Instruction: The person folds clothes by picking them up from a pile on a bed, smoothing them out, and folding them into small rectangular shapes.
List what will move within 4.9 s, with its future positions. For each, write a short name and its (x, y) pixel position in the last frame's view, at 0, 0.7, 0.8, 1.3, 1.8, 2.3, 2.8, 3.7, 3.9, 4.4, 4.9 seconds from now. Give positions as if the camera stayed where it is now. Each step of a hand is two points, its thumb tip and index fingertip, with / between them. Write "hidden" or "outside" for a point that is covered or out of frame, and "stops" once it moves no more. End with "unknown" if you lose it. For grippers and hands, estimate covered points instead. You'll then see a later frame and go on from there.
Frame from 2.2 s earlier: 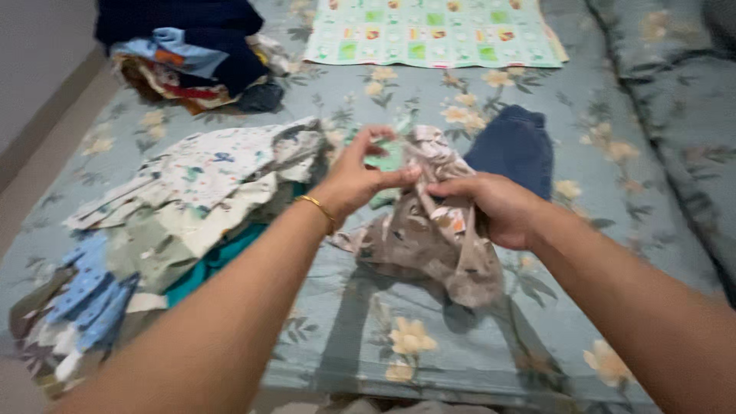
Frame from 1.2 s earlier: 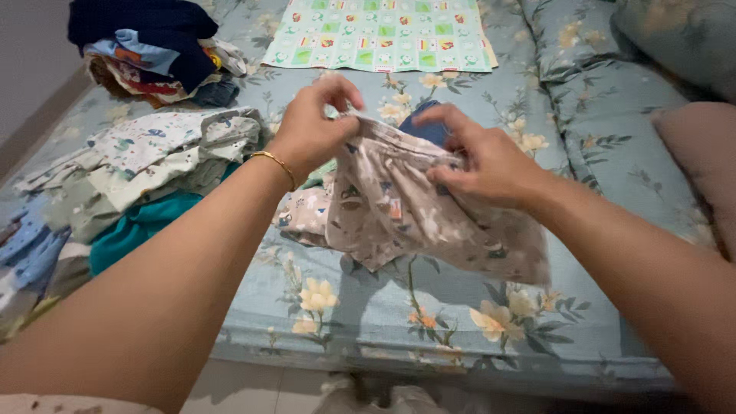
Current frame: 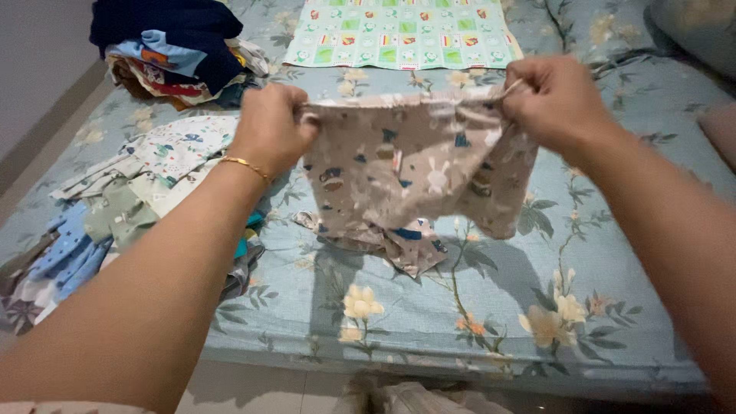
beige printed shorts: (414, 163) (400, 186) (395, 181) (378, 192) (426, 136) (515, 129) (493, 234) (440, 182) (406, 205) stops
beige printed T-shirt with blue collar: (391, 244) (391, 244) (391, 244) (391, 244) (391, 244) (391, 244) (391, 244) (378, 240) (325, 209) (330, 185) (388, 210)
left hand: (313, 117)/(310, 114) (332, 137)/(347, 129) (317, 136)/(328, 125) (342, 107)/(351, 116) (430, 90)/(460, 57) (479, 141)/(477, 122) (454, 247)/(446, 229) (343, 219)/(331, 217) (306, 183)/(308, 193) (285, 159)/(263, 174) (342, 231)/(351, 167)
right hand: (511, 108)/(513, 115) (471, 160)/(497, 148) (474, 155)/(497, 147) (463, 126)/(442, 124) (486, 114)/(474, 95) (566, 117)/(545, 116) (522, 243)/(509, 252) (459, 179)/(448, 187) (442, 203)/(460, 187) (359, 143)/(356, 163) (395, 74)/(401, 76)

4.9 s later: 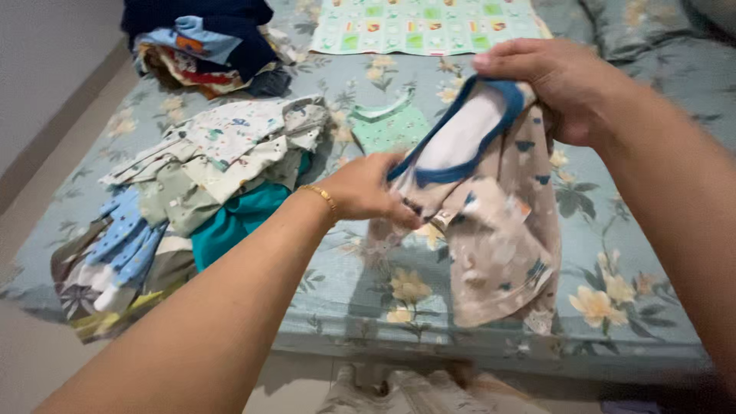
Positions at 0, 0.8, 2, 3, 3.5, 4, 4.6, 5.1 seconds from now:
beige printed T-shirt with blue collar: (489, 207) (497, 217) (489, 221) (553, 98) (506, 216) (548, 141) (511, 197) (470, 213)
left hand: (412, 228)/(410, 162) (498, 169)/(511, 84) (449, 65)/(435, 76) (418, 93)/(425, 79) (396, 253)/(405, 243) (421, 98)/(417, 111) (373, 86)/(375, 101) (410, 261)/(358, 246)
right hand: (480, 67)/(478, 69) (503, 130)/(506, 108) (495, 219)/(475, 226) (700, 98)/(701, 99) (592, 275)/(585, 273) (667, 130)/(654, 145) (619, 127)/(612, 133) (529, 303)/(512, 253)

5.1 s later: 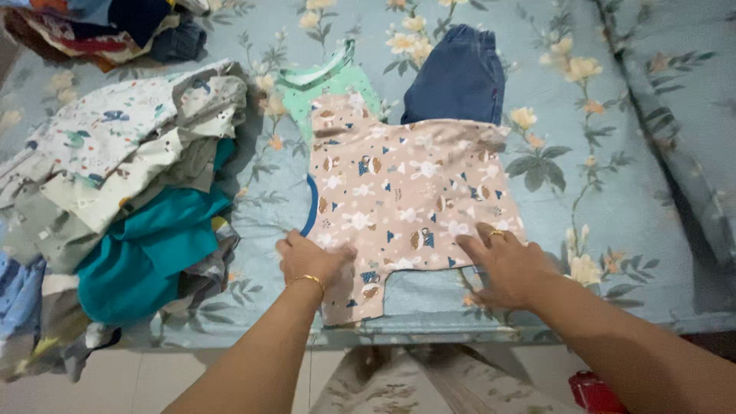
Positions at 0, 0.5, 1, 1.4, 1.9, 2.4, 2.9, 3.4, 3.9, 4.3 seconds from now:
beige printed T-shirt with blue collar: (408, 198) (405, 205) (404, 196) (412, 189) (414, 203) (419, 187) (418, 184) (418, 204) stops
left hand: (352, 252)/(293, 239) (346, 250)/(308, 246) (335, 256)/(293, 232) (330, 244)/(326, 222) (295, 255)/(287, 253) (327, 234)/(316, 232) (336, 245)/(320, 250) (324, 247)/(327, 240) (328, 224)/(314, 176) (350, 161)/(332, 125)
right hand: (479, 295)/(461, 237) (507, 271)/(484, 246) (510, 249)/(496, 243) (528, 234)/(512, 228) (526, 250)/(522, 243) (514, 226)/(525, 214) (529, 207)/(522, 214) (521, 240)/(525, 228) (499, 219)/(493, 205) (489, 192)/(479, 157)

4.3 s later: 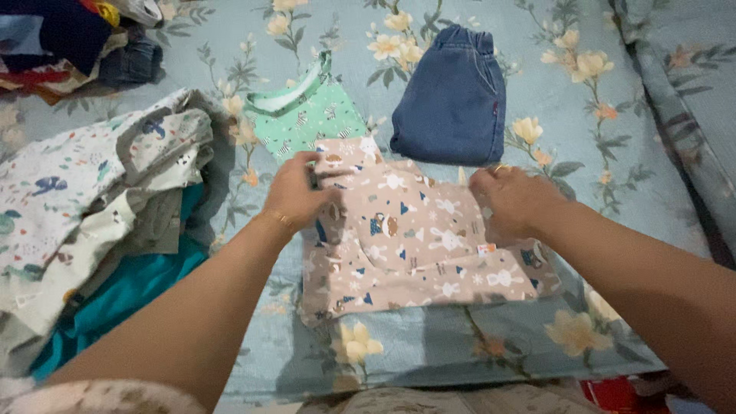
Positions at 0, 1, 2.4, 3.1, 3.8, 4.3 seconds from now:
beige printed shorts: hidden (385, 181) (385, 181) (385, 181) (385, 181) (382, 221)
beige printed T-shirt with blue collar: (414, 239) (412, 252) (362, 259) (366, 258) (369, 255) (308, 265)
left hand: (337, 195)/(314, 154) (312, 244)/(333, 241) (330, 233)/(336, 221) (324, 226)/(343, 227) (329, 189)/(311, 219) (279, 230)/(315, 223)
right hand: (497, 227)/(483, 184) (520, 244)/(509, 234) (418, 224)/(428, 243) (429, 245)/(419, 209) (400, 226)/(416, 196) (354, 166)/(359, 161)

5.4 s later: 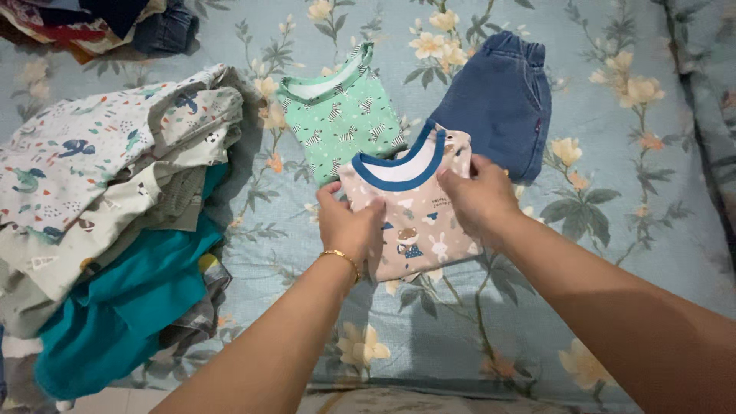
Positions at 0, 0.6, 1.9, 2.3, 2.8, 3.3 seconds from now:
beige printed shorts: (453, 149) (410, 156) hidden hidden hidden hidden
beige printed T-shirt with blue collar: (416, 219) (415, 219) (470, 243) (442, 240) stops
white dragon-print pants: hidden hidden hidden hidden outside (26, 165)
white dragon-print shirt: (81, 144) (81, 144) (81, 144) (81, 144) (73, 113) (320, 183)
left hand: (380, 206)/(339, 186) (348, 176)/(361, 182) (402, 240)/(369, 207) (207, 196)/(153, 147) (167, 122)/(171, 119) (153, 149)/(155, 117)
right hand: (440, 171)/(449, 161) (443, 153)/(431, 155) (509, 242)/(524, 218) (349, 216)/(343, 174) (190, 100)/(190, 141) (372, 127)/(362, 124)

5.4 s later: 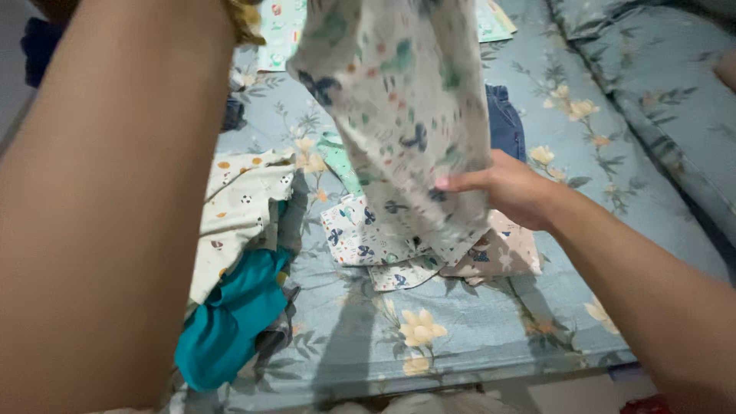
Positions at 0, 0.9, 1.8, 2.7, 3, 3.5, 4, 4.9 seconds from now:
white dragon-print pants: (403, 115) (418, 224) (458, 211) (413, 223) (421, 229) (453, 216) (454, 195) (326, 118)
mint green zebra-print top: (340, 161) (340, 161) (340, 161) (340, 161) (340, 161) (340, 161) (340, 161) (395, 126)
right hand: (436, 188)/(438, 164) (521, 203)/(539, 211) (598, 172)/(595, 184) (456, 219)/(462, 183) (447, 232)/(461, 195) (488, 210)/(502, 196) (458, 188)/(444, 175) (397, 135)/(397, 146)

